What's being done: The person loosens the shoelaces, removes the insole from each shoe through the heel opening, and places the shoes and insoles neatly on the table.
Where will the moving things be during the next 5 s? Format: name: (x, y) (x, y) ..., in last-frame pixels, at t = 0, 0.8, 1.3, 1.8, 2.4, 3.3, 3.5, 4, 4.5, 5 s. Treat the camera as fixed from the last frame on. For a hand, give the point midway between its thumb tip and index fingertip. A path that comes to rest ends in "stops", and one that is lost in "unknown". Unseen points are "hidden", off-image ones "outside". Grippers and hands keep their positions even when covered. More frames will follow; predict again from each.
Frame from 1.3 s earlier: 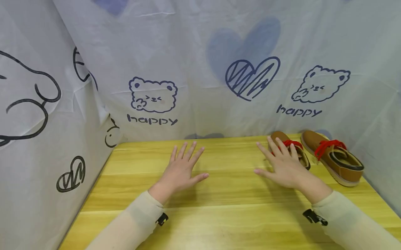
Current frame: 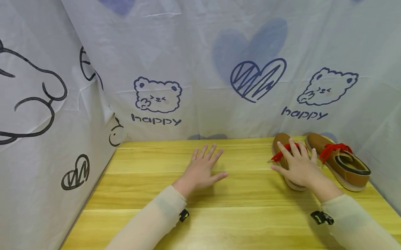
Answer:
brown shoe with red laces: (290, 161) (290, 161) (290, 161) (290, 161) (290, 162) (285, 168) (282, 170) (278, 176) (270, 182) (265, 183)
red shoelace: (286, 149) (286, 149) (286, 149) (286, 149) (286, 149) (278, 157) (275, 158) (271, 165) (263, 171) (259, 173)
left hand: (223, 158) (230, 159) (236, 159) (240, 159) unknown

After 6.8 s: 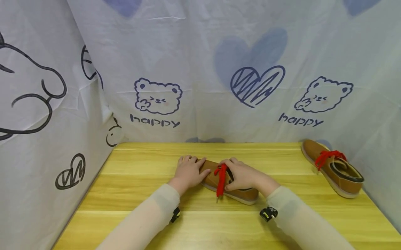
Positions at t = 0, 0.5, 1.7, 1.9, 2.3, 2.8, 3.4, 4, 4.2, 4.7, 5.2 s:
left hand: (207, 162) (207, 163) (203, 172) (202, 174) (201, 178) (200, 178) (201, 178) (203, 178) stops
right hand: (219, 173) (222, 171) (232, 174) stops

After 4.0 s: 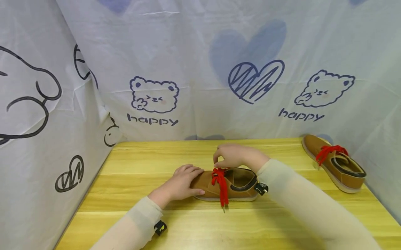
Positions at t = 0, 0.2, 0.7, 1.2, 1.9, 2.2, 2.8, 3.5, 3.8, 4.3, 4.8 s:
red shoelace: (221, 179) (221, 179) (221, 180) (221, 177) (223, 172) (222, 176) (222, 177) (222, 179) (222, 177) (223, 170) (225, 168)
right hand: (214, 164) (213, 168) (213, 169) (218, 154) (238, 134) (233, 149) (219, 163) (217, 164) (220, 160) (230, 138) (238, 126)

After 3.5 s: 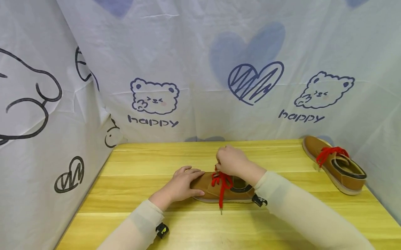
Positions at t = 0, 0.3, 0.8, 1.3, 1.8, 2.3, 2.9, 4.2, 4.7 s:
red shoelace: (222, 180) (222, 178) (223, 171) (225, 169) (223, 172) stops
right hand: (217, 165) (220, 161) (230, 139) (238, 128) (241, 126) (235, 139) (228, 154) (221, 178) (221, 178)

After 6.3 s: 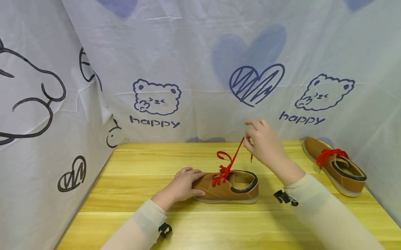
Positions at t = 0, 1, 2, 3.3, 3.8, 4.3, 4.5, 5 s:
right hand: (244, 139) (251, 128) (228, 153) (224, 153) (223, 132) (219, 125) (219, 129) (220, 142)

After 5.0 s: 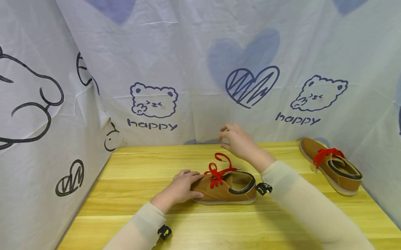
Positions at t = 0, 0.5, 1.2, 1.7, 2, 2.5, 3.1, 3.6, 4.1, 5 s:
red shoelace: (218, 172) (218, 172) (215, 175) (214, 174) (217, 171) (218, 168) (218, 166) (217, 169) (223, 162) (223, 172)
right hand: (217, 143) (216, 160) (217, 174) (217, 170) (221, 162) (217, 154) (217, 138) (225, 151) (235, 127) (248, 137)

